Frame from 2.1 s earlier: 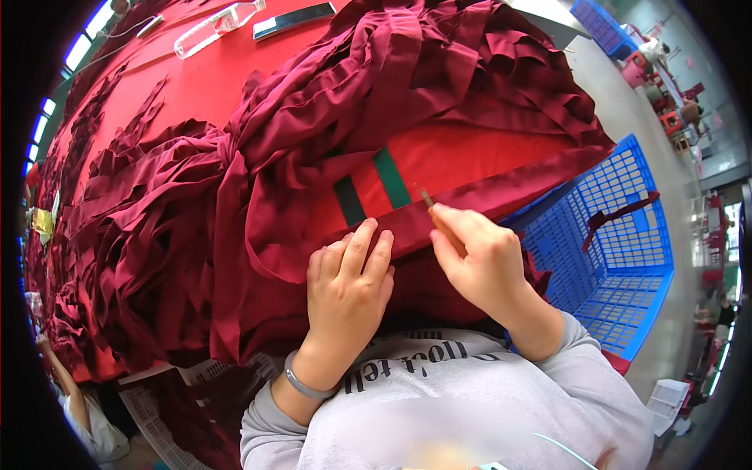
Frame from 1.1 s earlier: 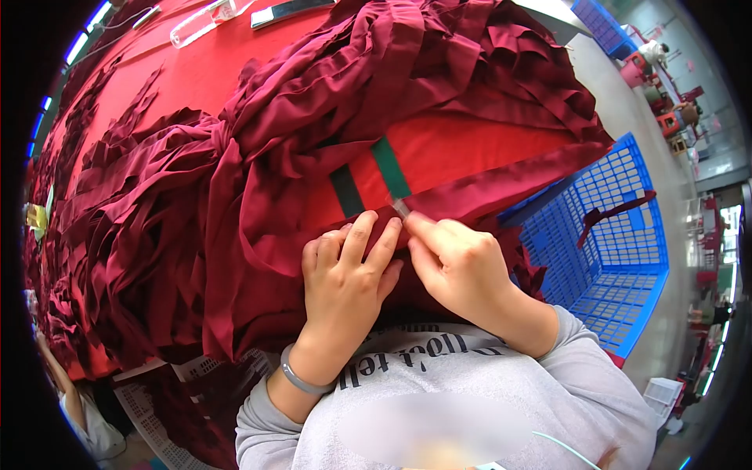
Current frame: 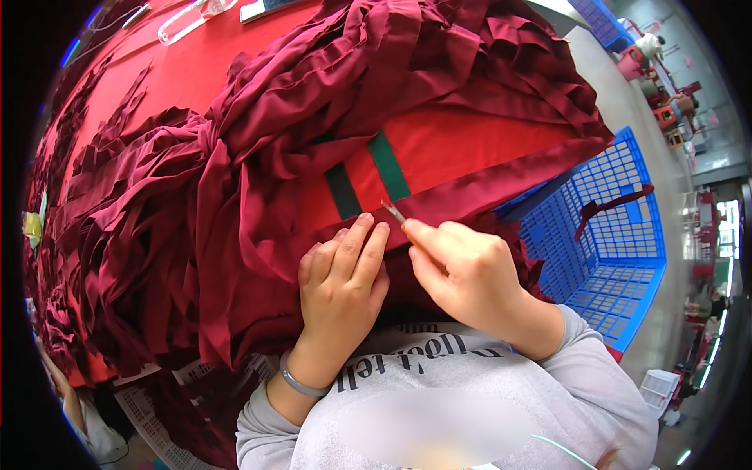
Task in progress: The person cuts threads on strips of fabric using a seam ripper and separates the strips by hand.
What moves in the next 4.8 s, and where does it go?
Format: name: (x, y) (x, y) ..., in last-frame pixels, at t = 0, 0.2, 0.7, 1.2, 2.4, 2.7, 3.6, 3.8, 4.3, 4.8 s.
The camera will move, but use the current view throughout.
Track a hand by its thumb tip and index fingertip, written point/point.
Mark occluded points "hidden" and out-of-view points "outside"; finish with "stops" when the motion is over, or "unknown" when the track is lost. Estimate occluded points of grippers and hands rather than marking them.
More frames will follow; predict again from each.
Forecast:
seam ripper with wooden handle: (402, 220) (399, 231) (412, 216) (405, 231) (407, 209) (422, 217) (452, 193) (441, 255) (423, 286) (431, 279)
burgundy fabric strip: (408, 213) (405, 216) (403, 220) (406, 216) (401, 220) (402, 220) (418, 249) (414, 268) (412, 275) (407, 276)
left hand: (373, 264)/(380, 227) (372, 266)/(384, 228) (372, 263)/(386, 226) (370, 267)/(389, 227) (369, 268)/(393, 227) (368, 269)/(388, 226) (398, 266)/(389, 259) (404, 280)/(396, 269) (406, 294)/(405, 286) (403, 292)/(400, 281)
right hand: (418, 252)/(413, 222) (415, 265)/(408, 235) (426, 241)/(421, 216) (419, 265)/(413, 235) (422, 244)/(415, 217) (433, 240)/(425, 201) (446, 204)/(448, 205) (438, 264)/(430, 254) (427, 283)/(427, 274) (424, 284)/(419, 271)

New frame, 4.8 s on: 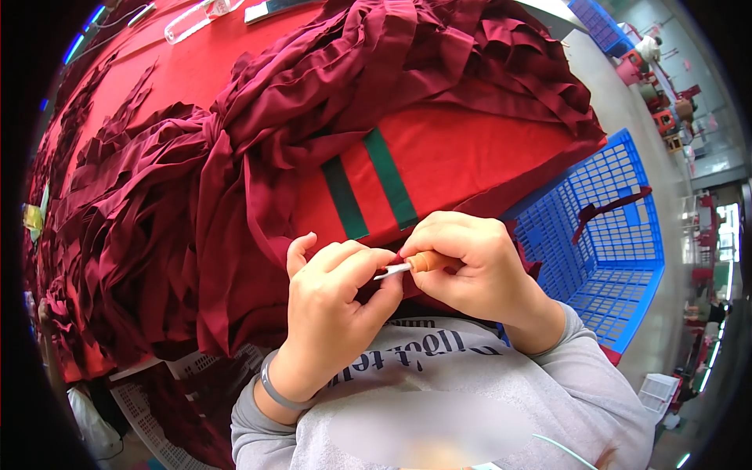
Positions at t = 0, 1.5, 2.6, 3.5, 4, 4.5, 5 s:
seam ripper with wooden handle: (421, 262) (472, 193) (614, 155) (665, 215) (613, 131) (621, 139) (421, 200)
burgundy fabric strip: hidden (398, 128) (428, 191) (439, 212) (409, 184) (402, 200) (392, 213)
left hand: (393, 276)/(391, 264) (368, 231)/(378, 219) (319, 226)/(330, 217) (317, 214)/(327, 217) (260, 239)/(272, 223) (286, 279)/(302, 238) (369, 263)/(374, 213)
right hand: (414, 268)/(409, 254) (447, 180)/(403, 213) (622, 120)/(620, 133) (663, 192)/(662, 194) (594, 115)/(603, 127) (612, 127)/(613, 136) (438, 233)/(429, 200)

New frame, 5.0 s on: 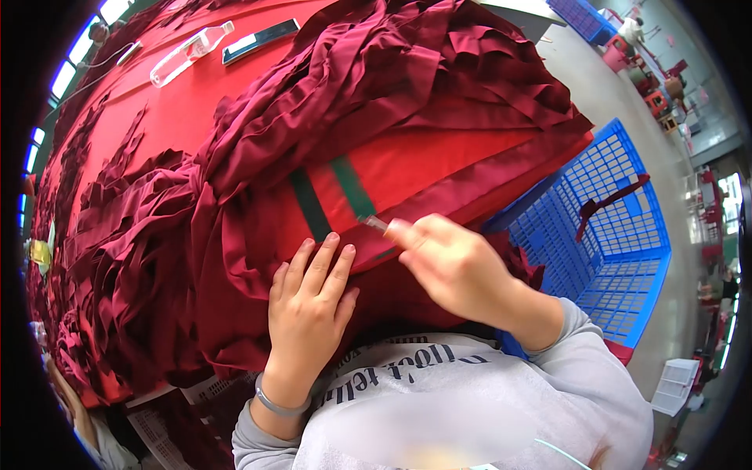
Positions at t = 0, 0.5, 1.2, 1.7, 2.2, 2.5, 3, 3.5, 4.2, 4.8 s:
seam ripper with wooden handle: (389, 230) (375, 244) (374, 231) (359, 249) (368, 250) (368, 225) (358, 243) (367, 247) (379, 211) (380, 201)
burgundy fabric strip: (367, 243) (385, 229) (365, 244) (373, 236) (374, 235) (363, 241) (373, 232) (377, 232) (370, 239) (372, 239)
right hand: (408, 260)/(395, 230) (389, 273)/(381, 244) (393, 256)/(381, 232) (374, 276)/(365, 249) (386, 278)/(378, 253) (375, 253)/(370, 226) (374, 265)/(364, 241) (385, 272)/(375, 248) (386, 233)/(381, 206) (383, 218)/(375, 189)

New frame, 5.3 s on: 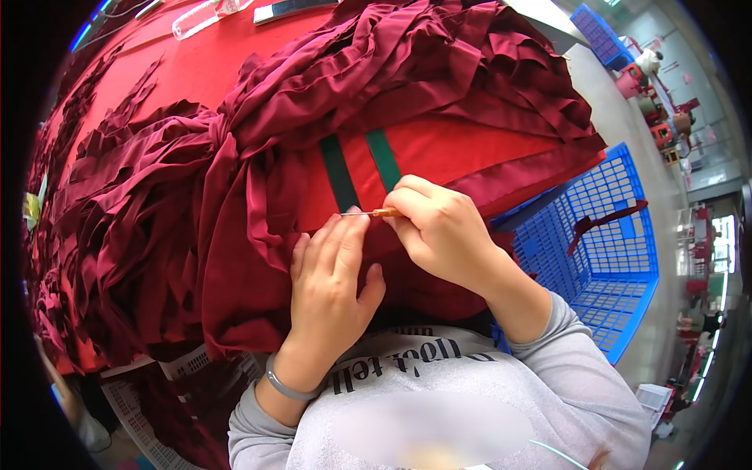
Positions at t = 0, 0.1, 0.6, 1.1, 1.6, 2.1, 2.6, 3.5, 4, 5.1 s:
seam ripper with wooden handle: (383, 213) (390, 235) (434, 277) (423, 261) (419, 283) (432, 261) (442, 248) (522, 122) (643, 234) (616, 145)
burgundy fabric strip: (378, 233) (377, 251) (394, 270) (404, 282) (403, 264) (400, 272) (408, 266) (352, 296) hidden hidden
burgundy fabric strip: hidden hidden hidden hidden hidden hidden hidden hidden (509, 237) (427, 216)
left hand: (372, 268)/(368, 220) (382, 260)/(374, 226) (402, 289)/(389, 277) (407, 305)/(397, 291) (405, 290)/(395, 281) (405, 288)/(396, 276) (403, 287)/(392, 280) (126, 285)/(110, 262) (425, 235)/(403, 234) (272, 266)/(287, 254)
right hand: (392, 219)/(397, 214) (394, 240)/(398, 235) (415, 285)/(416, 277) (415, 273)/(412, 267) (414, 283)/(410, 275) (416, 273)/(413, 262) (424, 254)/(430, 258) (513, 90)/(518, 103) (654, 244)/(632, 202) (602, 137)/(605, 133)

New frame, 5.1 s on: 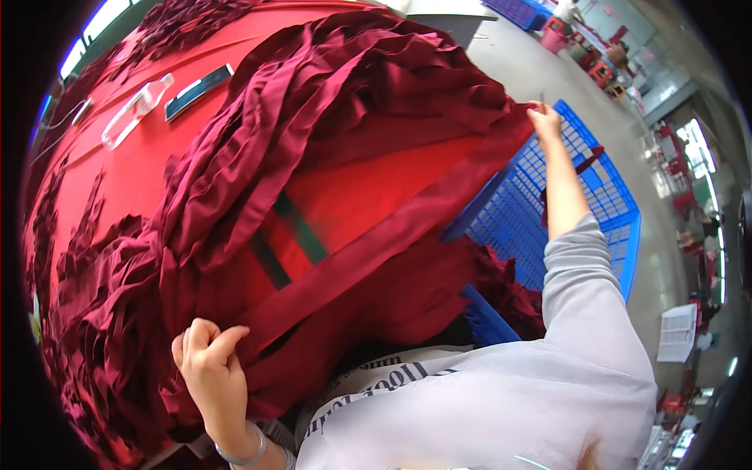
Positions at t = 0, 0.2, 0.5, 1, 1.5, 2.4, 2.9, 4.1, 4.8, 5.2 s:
seam ripper with wooden handle: (543, 109) (551, 116) (444, 148) (337, 284) (331, 284) (318, 292) (320, 283) (324, 289) (325, 289) (335, 291)
burgundy fabric strip: (358, 258) (353, 258) (345, 268) (342, 266) stops
left hand: (232, 345)/(239, 333) (237, 354)/(240, 331) (322, 332)/(317, 294) (328, 330)/(320, 289) (329, 323)/(322, 286) (321, 323)/(304, 290) (320, 328)/(309, 290) (317, 328)/(317, 291) stops
right hand: (525, 107)/(528, 102) (544, 112)/(547, 110) (440, 160)/(433, 149) (362, 311)/(339, 282) (356, 310)/(337, 285) (341, 316)/(324, 294) (342, 310)/(327, 284) (347, 313)/(329, 289) (340, 305)/(327, 282) (343, 304)/(331, 285)

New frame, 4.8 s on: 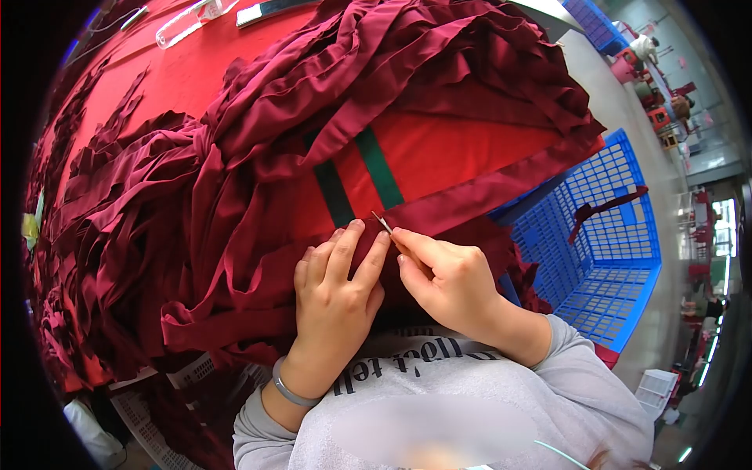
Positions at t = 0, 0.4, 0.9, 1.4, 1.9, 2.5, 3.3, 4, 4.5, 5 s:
seam ripper with wooden handle: (394, 236) (402, 241) (392, 204) (413, 249) (500, 241) (475, 214) (632, 155) (626, 145) (606, 135) (612, 132)
burgundy fabric strip: (405, 219) (403, 220) (384, 228) (392, 257) (336, 303) hidden hidden hidden hidden hidden
burgundy fabric strip: hidden hidden hidden hidden hidden (353, 161) (433, 209) (394, 215) (427, 207) (431, 207)
left hand: (369, 279)/(383, 236) (368, 278)/(384, 235) (367, 279)/(372, 237) (389, 272)/(377, 260) (153, 297)/(124, 270) (324, 214)/(312, 209) (265, 257)/(258, 265) (238, 289)/(261, 248) (338, 287)/(340, 240) (342, 283)/(355, 239)
right hand: (406, 258)/(399, 230) (407, 258)/(397, 234) (410, 221)/(398, 202) (414, 243)/(410, 244) (451, 228)/(496, 245) (447, 215)/(409, 227) (644, 128)/(635, 118) (612, 136)/(612, 132) (591, 132)/(591, 137) (604, 132)/(604, 135)

